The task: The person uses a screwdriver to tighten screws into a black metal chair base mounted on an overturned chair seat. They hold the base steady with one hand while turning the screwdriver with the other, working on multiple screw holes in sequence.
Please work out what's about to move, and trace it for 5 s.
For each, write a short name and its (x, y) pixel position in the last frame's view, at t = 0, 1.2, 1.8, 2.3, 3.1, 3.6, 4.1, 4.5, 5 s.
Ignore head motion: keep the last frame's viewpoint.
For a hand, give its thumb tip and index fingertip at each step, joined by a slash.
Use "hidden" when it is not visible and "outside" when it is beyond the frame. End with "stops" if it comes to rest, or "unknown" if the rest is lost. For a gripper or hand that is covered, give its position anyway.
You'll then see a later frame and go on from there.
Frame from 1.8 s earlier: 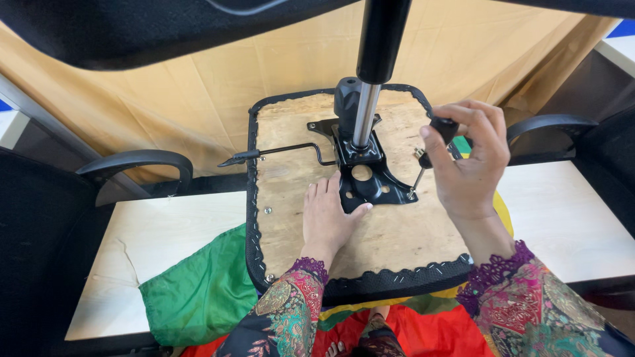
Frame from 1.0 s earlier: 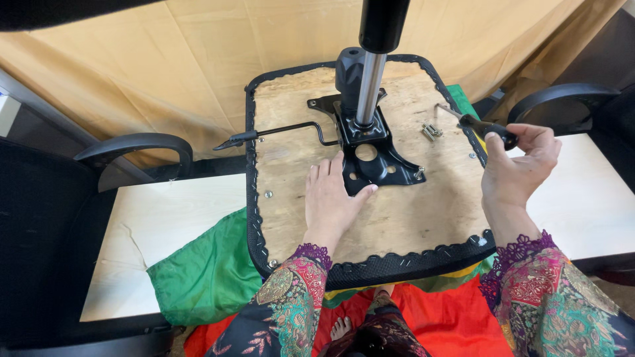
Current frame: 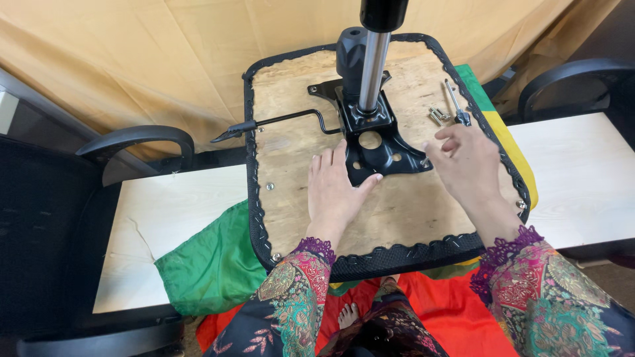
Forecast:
black-handled screwdriver: (460, 115) (460, 115) (460, 115) (459, 120) (495, 100) hidden (351, 156) (329, 158) (314, 159)
left hand: (381, 179)/(341, 141) (378, 179)/(341, 141) (378, 178)/(341, 141) (376, 178)/(341, 141) (361, 179)/(341, 150) (348, 180)/(336, 155) (347, 180)/(334, 154) (345, 180)/(337, 162) (343, 178)/(337, 167)
right hand: (430, 146)/(440, 140) (439, 119)/(431, 116) (433, 126)/(428, 121) (455, 145)/(472, 122) (505, 107)/(520, 96) (487, 71)/(500, 61) (410, 94)/(429, 63) (381, 114)/(399, 78) (371, 118)/(389, 80)

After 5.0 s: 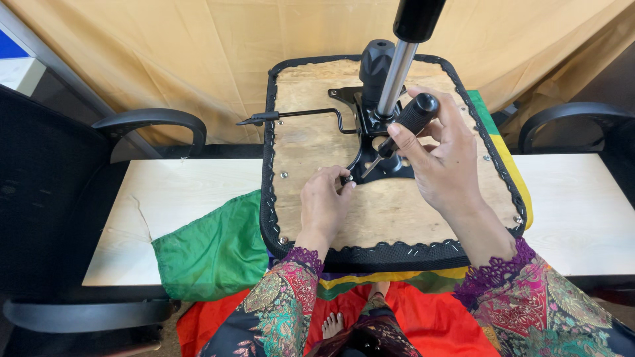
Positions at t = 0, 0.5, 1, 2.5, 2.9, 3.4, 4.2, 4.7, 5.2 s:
black-handled screwdriver: (400, 135) (396, 136) (408, 127) (383, 126) (380, 128) (370, 120) (362, 126) (358, 131) (355, 134)
right hand: (390, 128)/(410, 94) (386, 131)/(405, 97) (399, 119)/(429, 79) (373, 121)/(394, 81) (370, 124)/(390, 80) (365, 123)/(378, 78) (357, 107)/(361, 78) (356, 113)/(347, 83) (352, 113)/(354, 93)

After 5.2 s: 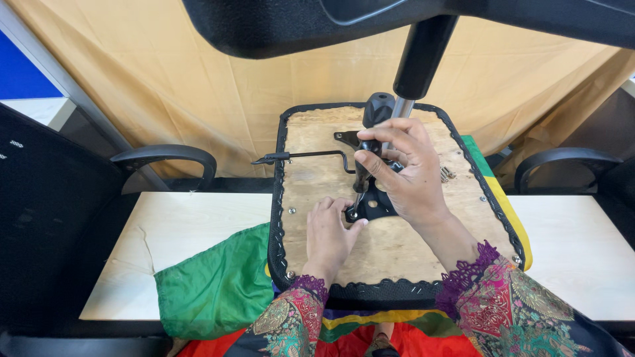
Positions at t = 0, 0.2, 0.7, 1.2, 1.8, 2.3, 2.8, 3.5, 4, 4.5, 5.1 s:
right hand: (361, 155)/(363, 137) (367, 154)/(362, 139) (370, 154)/(375, 140) (378, 160)/(375, 147) (369, 171)/(373, 157) (377, 164)/(377, 150) (385, 159)/(381, 143) (367, 163)/(372, 150) (373, 163)/(374, 149) (383, 162)/(376, 148) (380, 161)/(373, 148)

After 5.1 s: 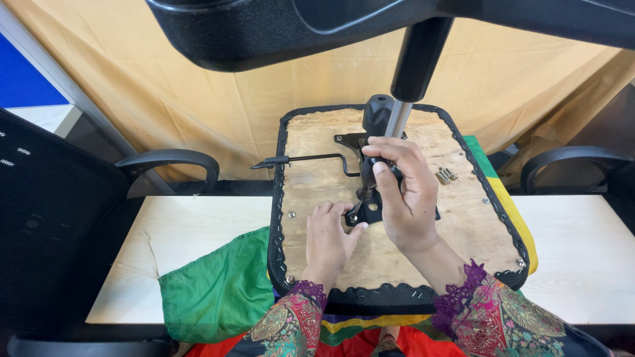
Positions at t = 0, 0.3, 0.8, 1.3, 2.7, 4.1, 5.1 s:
right hand: (376, 164)/(368, 151) (369, 165)/(367, 153) (360, 170)/(365, 159) (364, 174)/(368, 158) (372, 173)/(369, 158) (375, 165)/(372, 150) (362, 169)/(367, 155)

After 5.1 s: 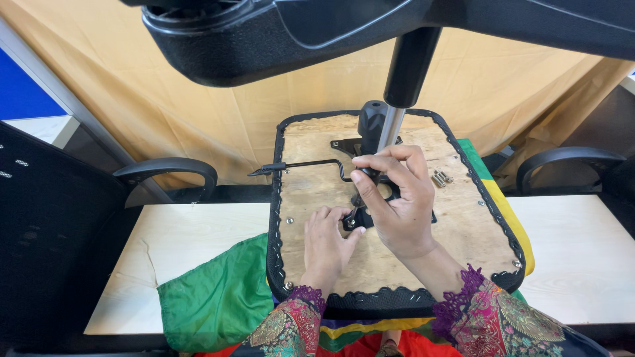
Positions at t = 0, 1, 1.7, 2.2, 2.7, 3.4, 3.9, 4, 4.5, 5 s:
right hand: (356, 175)/(361, 161) (358, 175)/(362, 161) (362, 173)/(361, 160) (362, 173)/(361, 161) (363, 173)/(362, 162) (359, 177)/(358, 162) (363, 174)/(364, 164) (374, 172)/(369, 158) (356, 179)/(364, 166) (360, 179)/(363, 167)

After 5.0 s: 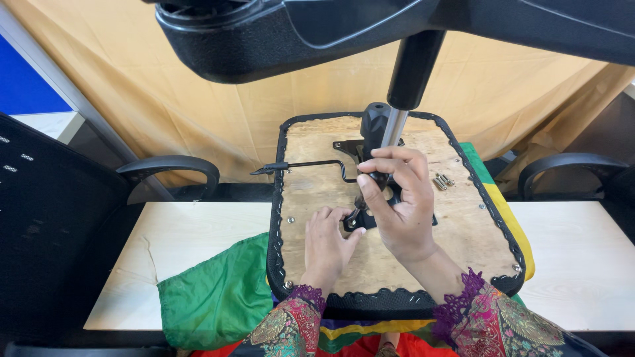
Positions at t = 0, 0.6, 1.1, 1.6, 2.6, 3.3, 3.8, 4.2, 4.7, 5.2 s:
right hand: (363, 179)/(366, 168) (369, 181)/(370, 167) (376, 177)/(364, 163) (367, 177)/(364, 163) (356, 181)/(365, 168) (359, 178)/(360, 167) (362, 178)/(363, 166) (376, 176)/(367, 163) (370, 179)/(365, 166) (360, 183)/(363, 170)

